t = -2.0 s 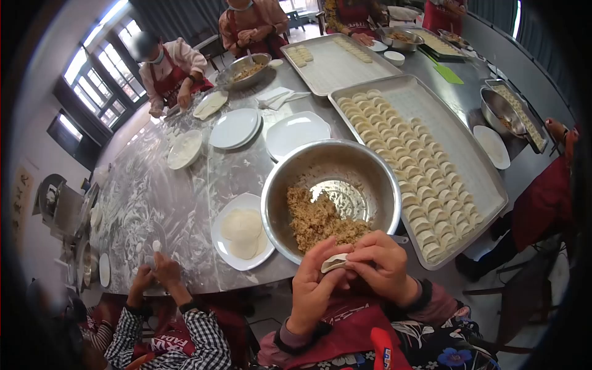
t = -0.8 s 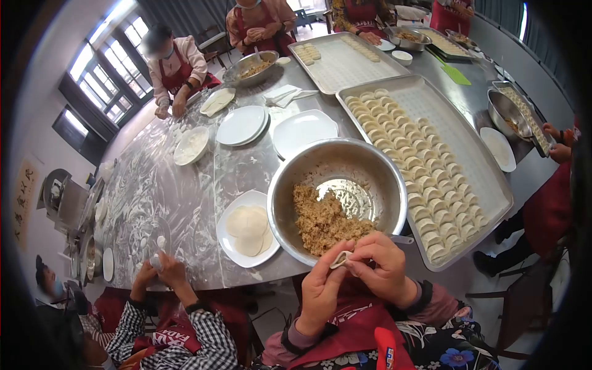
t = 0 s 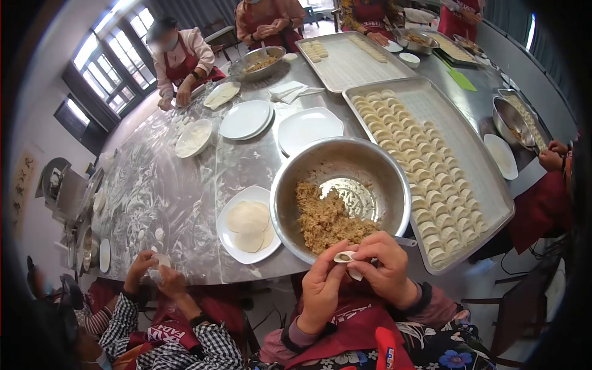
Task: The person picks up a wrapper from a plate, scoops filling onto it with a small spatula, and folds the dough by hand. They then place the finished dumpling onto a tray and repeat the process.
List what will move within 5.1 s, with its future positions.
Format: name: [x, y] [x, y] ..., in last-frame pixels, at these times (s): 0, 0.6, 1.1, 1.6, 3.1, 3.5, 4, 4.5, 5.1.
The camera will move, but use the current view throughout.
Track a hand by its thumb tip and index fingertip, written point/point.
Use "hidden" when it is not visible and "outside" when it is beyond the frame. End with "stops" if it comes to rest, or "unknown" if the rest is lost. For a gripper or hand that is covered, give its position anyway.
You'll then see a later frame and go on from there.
crescent dumpling: [347, 260] [345, 263] [345, 262] [349, 264] [358, 277] [353, 269] [352, 261] [364, 254] [366, 255]
left hand: [343, 264]/[342, 241] [345, 266]/[341, 240] [345, 267]/[343, 244] [347, 266]/[339, 237] [358, 274]/[358, 254] [361, 270]/[357, 253] [355, 270]/[349, 243] [329, 256]/[355, 236] [328, 259]/[358, 239]
right hand: [351, 262]/[356, 254] [350, 263]/[351, 256] [347, 260]/[350, 255] [350, 261]/[352, 253] [355, 276]/[348, 268] [359, 269]/[353, 260] [358, 261]/[354, 255] [366, 255]/[362, 236] [366, 256]/[366, 229]

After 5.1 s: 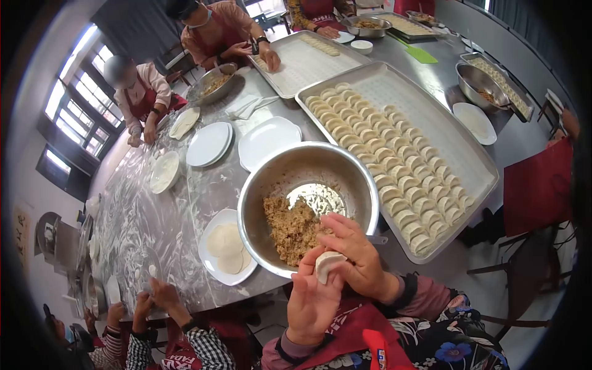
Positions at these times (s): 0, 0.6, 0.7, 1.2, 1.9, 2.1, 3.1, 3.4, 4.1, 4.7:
crescent dumpling: [327, 265] [319, 275] [321, 272] [316, 281] [312, 280] [313, 280] [318, 278] [319, 281] [339, 276] [338, 270]
left hand: [287, 275]/[319, 248] [290, 271]/[321, 250] [287, 270]/[317, 249] [283, 268]/[325, 253] [282, 266]/[330, 261] [283, 269]/[324, 258] [274, 274]/[324, 258] [276, 273]/[322, 251] [287, 265]/[333, 245] [284, 260]/[331, 236]
right hand: [327, 266]/[322, 239] [322, 271]/[315, 256] [319, 273]/[312, 257] [320, 277]/[311, 272] [316, 292]/[312, 288] [318, 296]/[313, 289] [322, 282]/[308, 256] [321, 278]/[311, 262] [340, 281]/[327, 261] [340, 275]/[332, 258]

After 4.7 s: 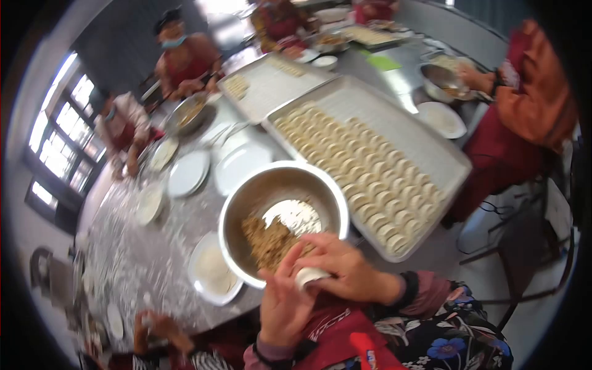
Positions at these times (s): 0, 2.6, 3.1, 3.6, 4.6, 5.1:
crescent dumpling: [311, 276] hidden hidden [346, 117] stops
small metal spatula: [340, 245] [340, 245] [340, 245] [340, 245] [317, 253] [317, 255]

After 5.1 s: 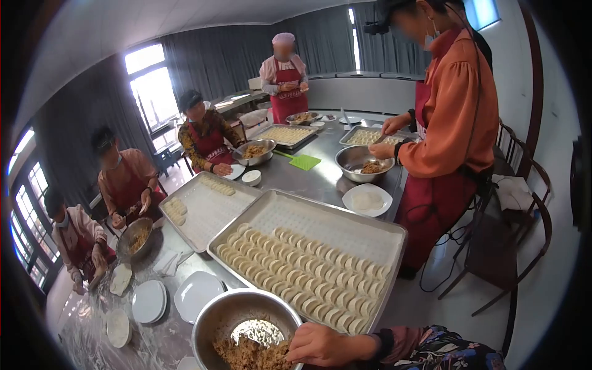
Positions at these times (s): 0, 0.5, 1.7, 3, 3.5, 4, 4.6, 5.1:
small metal spatula: [287, 359] [287, 360] [286, 340] [273, 348] outside [258, 365] [273, 353] [286, 358]

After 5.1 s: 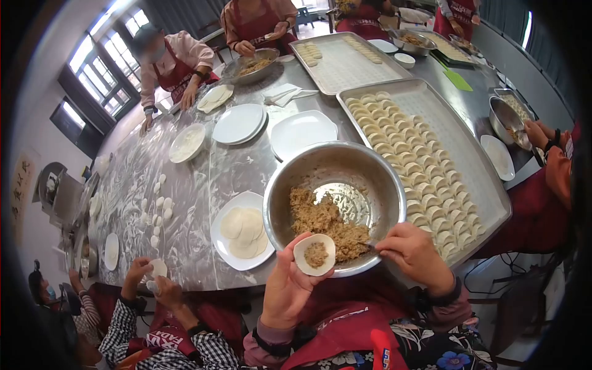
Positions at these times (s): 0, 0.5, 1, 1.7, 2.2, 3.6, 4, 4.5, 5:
dumpling wrapper: [314, 254] [343, 273] [338, 273] [332, 265] [336, 266] [346, 275] [340, 272] [343, 272] [340, 267]
small metal spatula: [372, 248] [396, 243] stops
left hand: [275, 250]/[307, 235] [316, 260]/[346, 251] [351, 284]/[347, 255] [336, 277]/[329, 251] [343, 275]/[337, 251] [352, 282]/[351, 260] [340, 277]/[341, 256] [352, 278]/[344, 248] [343, 275]/[343, 253]
right hand: [383, 258]/[380, 248] [362, 282]/[363, 280] [351, 267]/[353, 261] [348, 270]/[351, 259] [350, 272]/[356, 263] [355, 272]/[360, 264] [352, 275]/[356, 269] [356, 273]/[359, 264] [351, 270]/[355, 264]

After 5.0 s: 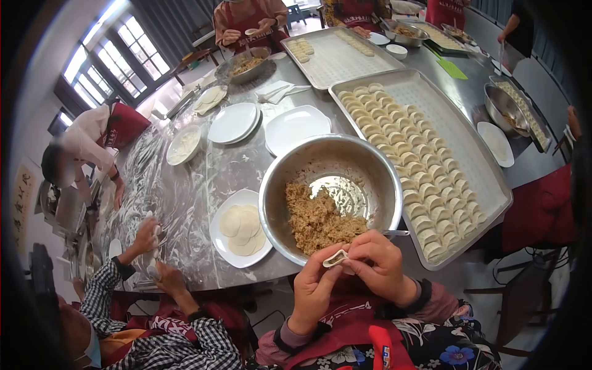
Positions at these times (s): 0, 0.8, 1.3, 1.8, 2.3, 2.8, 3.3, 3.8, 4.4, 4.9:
dumpling wrapper: [336, 259] [342, 260] [346, 259] [347, 260] [346, 260] [349, 268] [357, 274] [351, 264] [368, 259] [369, 258]
left hand: [339, 267]/[338, 245] [338, 264]/[339, 243] [343, 264]/[336, 237] [346, 269]/[345, 245] [345, 270]/[335, 240] [345, 277]/[328, 240] [356, 273]/[357, 252] [361, 273]/[350, 249] [354, 273]/[357, 240] [344, 263]/[362, 239]
right hand: [346, 262]/[350, 255] [348, 262]/[352, 254] [352, 261]/[355, 253] [348, 260]/[351, 253] [347, 260]/[349, 256] [341, 276]/[329, 257] [354, 274]/[347, 267] [357, 266]/[351, 260] [368, 261]/[367, 233] [368, 256]/[367, 239]

